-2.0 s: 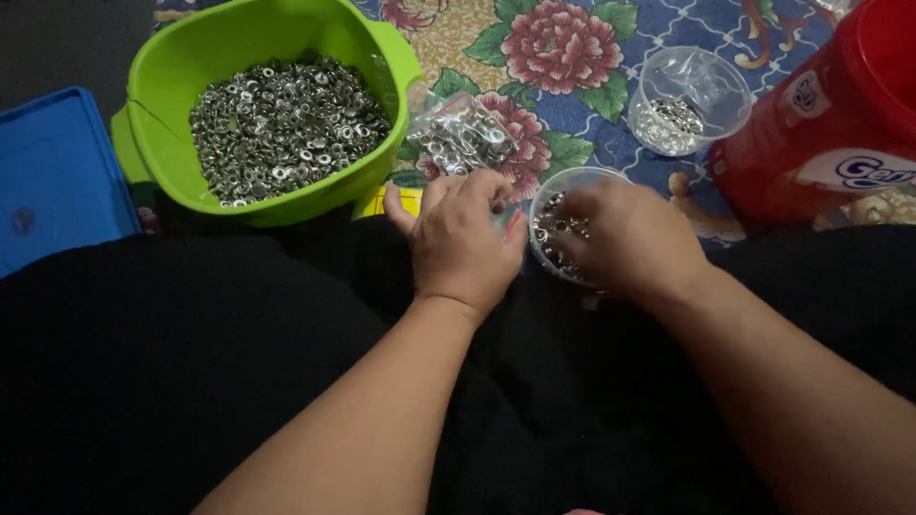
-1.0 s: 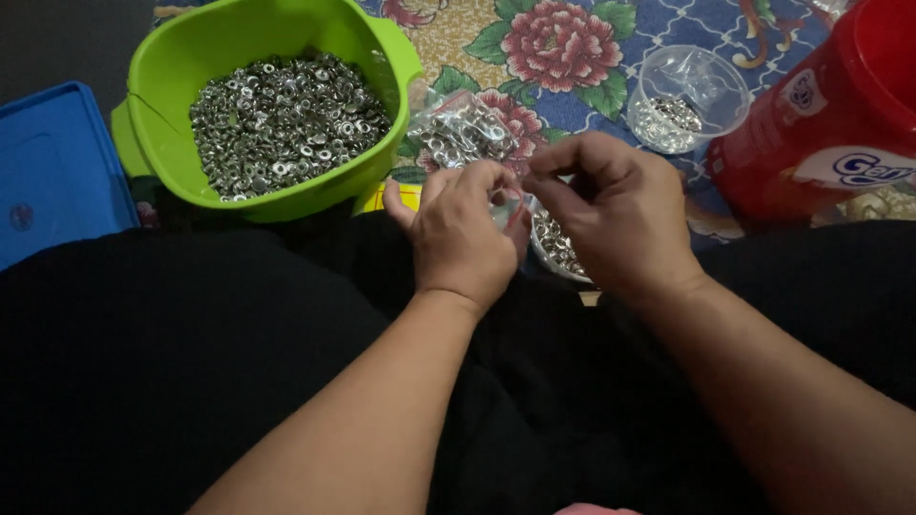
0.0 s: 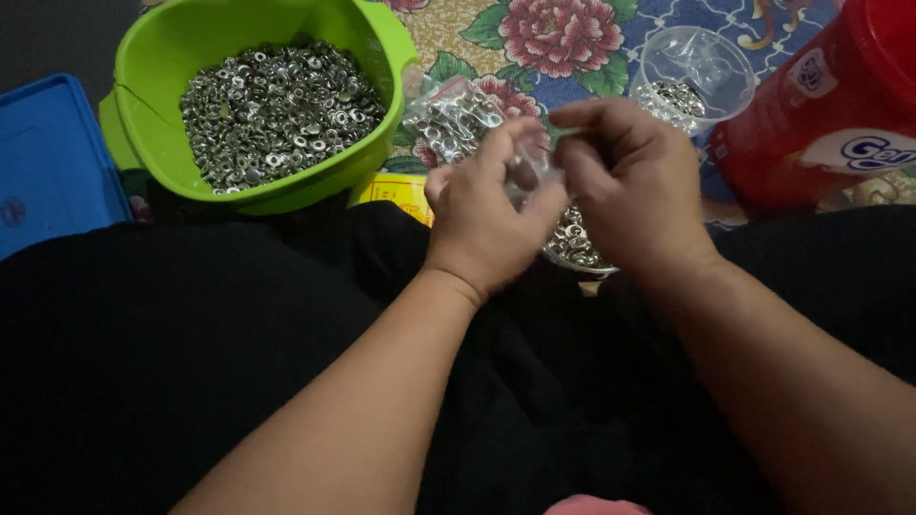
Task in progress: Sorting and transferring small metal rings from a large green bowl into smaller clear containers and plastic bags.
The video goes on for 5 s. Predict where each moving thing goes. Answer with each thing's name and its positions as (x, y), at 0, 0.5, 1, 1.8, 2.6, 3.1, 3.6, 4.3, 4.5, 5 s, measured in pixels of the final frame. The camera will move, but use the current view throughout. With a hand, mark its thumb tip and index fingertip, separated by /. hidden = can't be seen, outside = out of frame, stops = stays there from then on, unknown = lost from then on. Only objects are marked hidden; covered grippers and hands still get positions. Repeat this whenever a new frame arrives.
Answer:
small clear zip bag of metal rings: (527, 175) (523, 204) (531, 207) (480, 129) (509, 111) stops
left hand: (557, 185)/(537, 130) (512, 143)/(519, 141) (515, 159)/(522, 162) (477, 157)/(468, 145) (455, 198)/(462, 205) (452, 198)/(451, 211) (432, 199)/(441, 219) (434, 198)/(430, 210) (438, 202)/(436, 214) (448, 187)/(440, 197)
right hand: (567, 151)/(551, 125) (549, 150)/(541, 155) (544, 156)/(537, 165) (565, 183)/(570, 172) (546, 237)/(544, 218) (546, 233)/(543, 215) (548, 230)/(547, 214) (544, 230)/(542, 214) stops

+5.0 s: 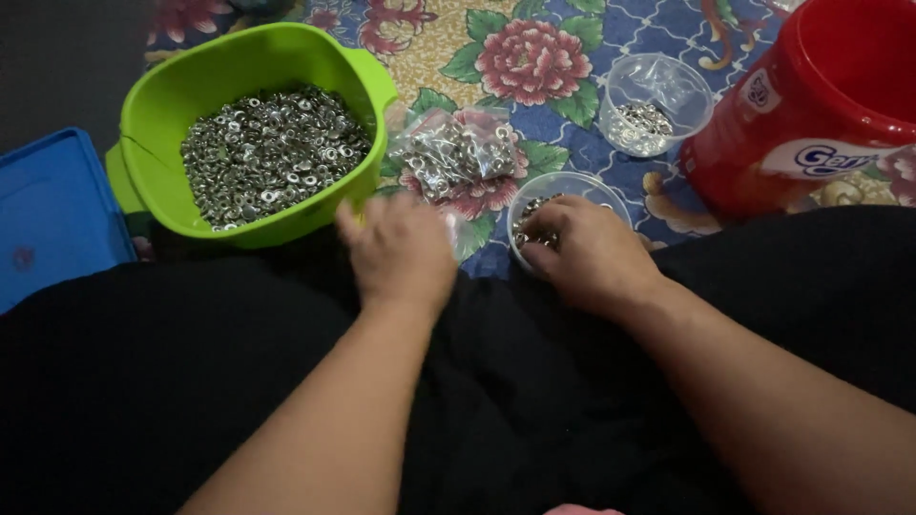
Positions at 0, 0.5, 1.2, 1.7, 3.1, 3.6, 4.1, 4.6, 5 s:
small clear zip bag of metal rings: (449, 233) (500, 234) (489, 207) (496, 216) (518, 237) (520, 243) (503, 228) (483, 224) (504, 223)
left hand: (432, 221)/(425, 230) (518, 224)/(515, 233) (499, 230)/(494, 233) (516, 225)/(504, 237) (524, 253)/(529, 175) (522, 278)/(512, 199) (515, 244)/(495, 208) (439, 221)/(443, 232) (494, 235)/(492, 188)
right hand: (526, 251)/(523, 234) (506, 235)/(505, 217) (510, 254)/(504, 236) (519, 233)/(516, 238) (523, 255)/(519, 244) (525, 237)/(533, 224) (521, 210)/(515, 217) (523, 219)/(521, 223) (499, 240)/(494, 245)

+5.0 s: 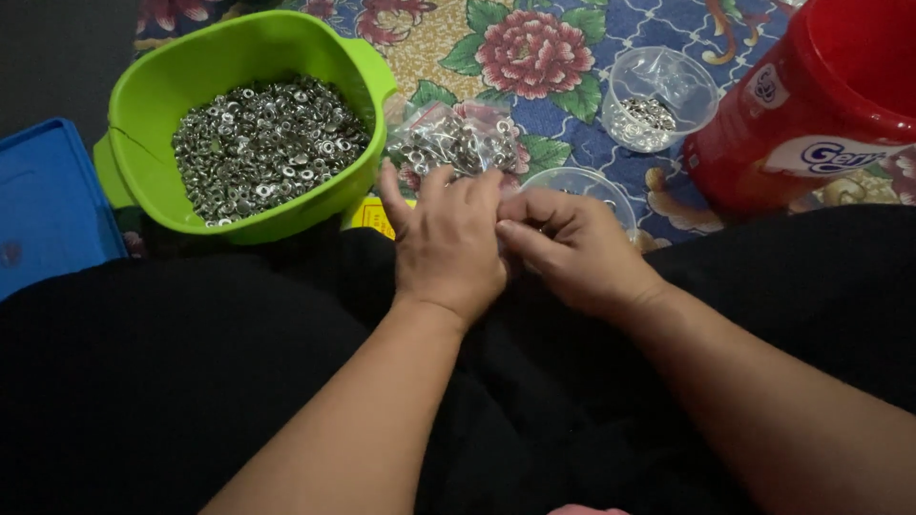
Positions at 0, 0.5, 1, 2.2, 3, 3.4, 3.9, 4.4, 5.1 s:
small clear zip bag of metal rings: (505, 215) (491, 206) (495, 217) (496, 237) (498, 228) (489, 226) (486, 208) (489, 219) (493, 224)
left hand: (495, 227)/(493, 178) (494, 228)/(475, 201) (504, 240)/(482, 207) (516, 252)/(491, 205) (510, 252)/(495, 209) (530, 238)/(494, 208) (523, 218)/(489, 189) (498, 223)/(480, 211) (499, 236)/(487, 213)
right hand: (500, 232)/(495, 237) (546, 249)/(549, 227) (549, 244)/(545, 242) (505, 223)/(485, 214) (519, 226)/(493, 206) (518, 230)/(485, 208) (540, 234)/(532, 207) (544, 254)/(540, 245) (559, 254)/(553, 241)

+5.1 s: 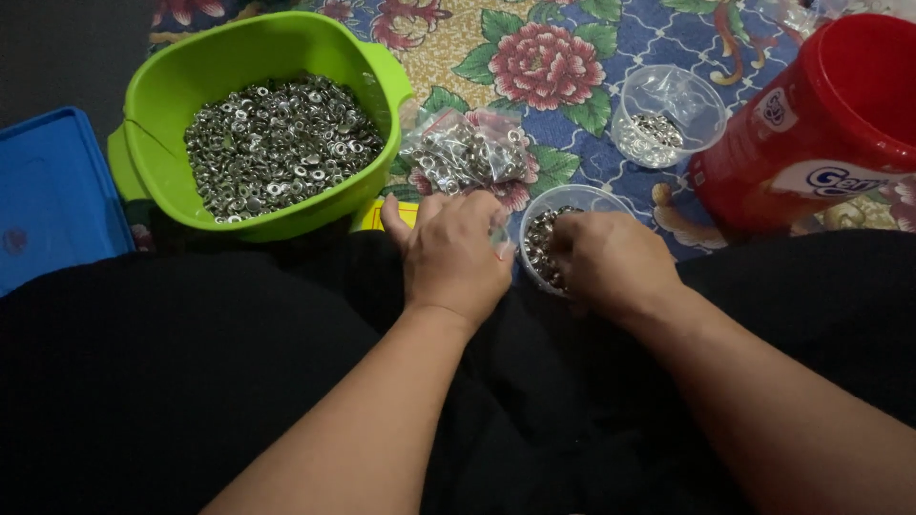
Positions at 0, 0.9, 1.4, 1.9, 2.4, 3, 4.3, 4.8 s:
right hand: (565, 268)/(558, 255) (559, 267)/(551, 258) (560, 260)/(552, 250) (511, 232)/(509, 209) (515, 234)/(504, 219) (508, 235)/(487, 213) (534, 247)/(533, 223) (538, 275)/(531, 261)

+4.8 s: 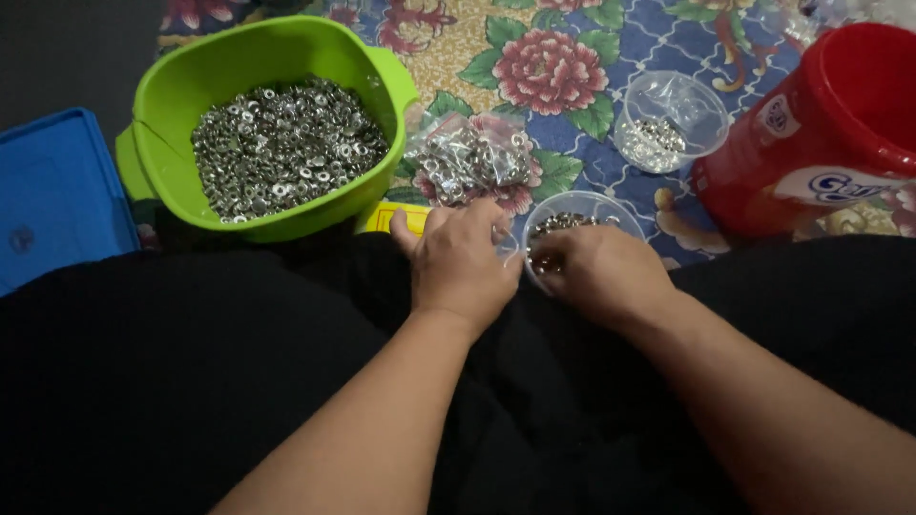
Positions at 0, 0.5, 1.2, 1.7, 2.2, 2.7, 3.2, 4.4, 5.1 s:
right hand: (544, 280)/(537, 266) (517, 250)/(519, 236) (528, 232)/(520, 209) (558, 261)/(550, 254) (549, 225)/(539, 207) (559, 251)/(552, 245) (538, 235)/(526, 206) (504, 232)/(487, 213) (552, 269)/(541, 251)

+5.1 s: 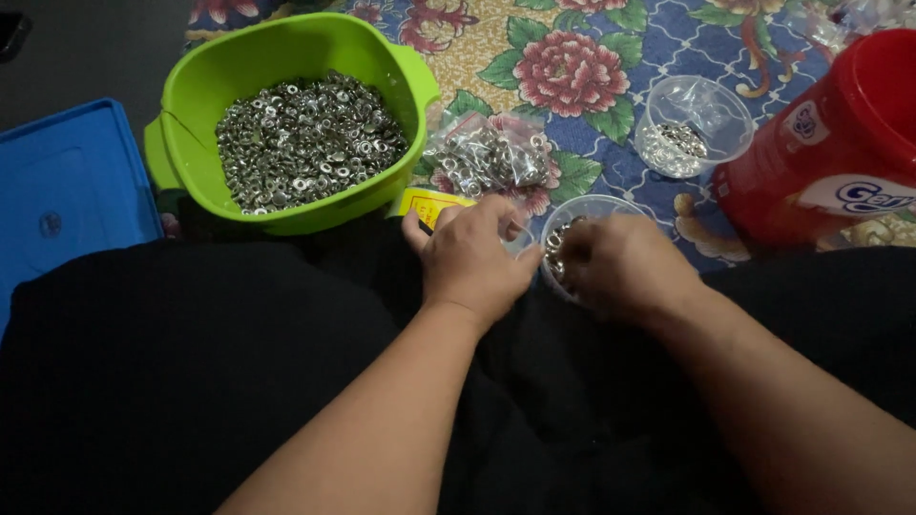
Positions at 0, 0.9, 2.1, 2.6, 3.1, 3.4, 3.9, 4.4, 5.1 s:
right hand: (569, 273)/(558, 254) (524, 265)/(515, 244) (530, 261)/(526, 242) (525, 251)/(504, 225) (571, 287)/(563, 275) (569, 256)/(575, 249) (526, 255)/(526, 237) (540, 208)/(546, 205) (562, 236)/(556, 218)

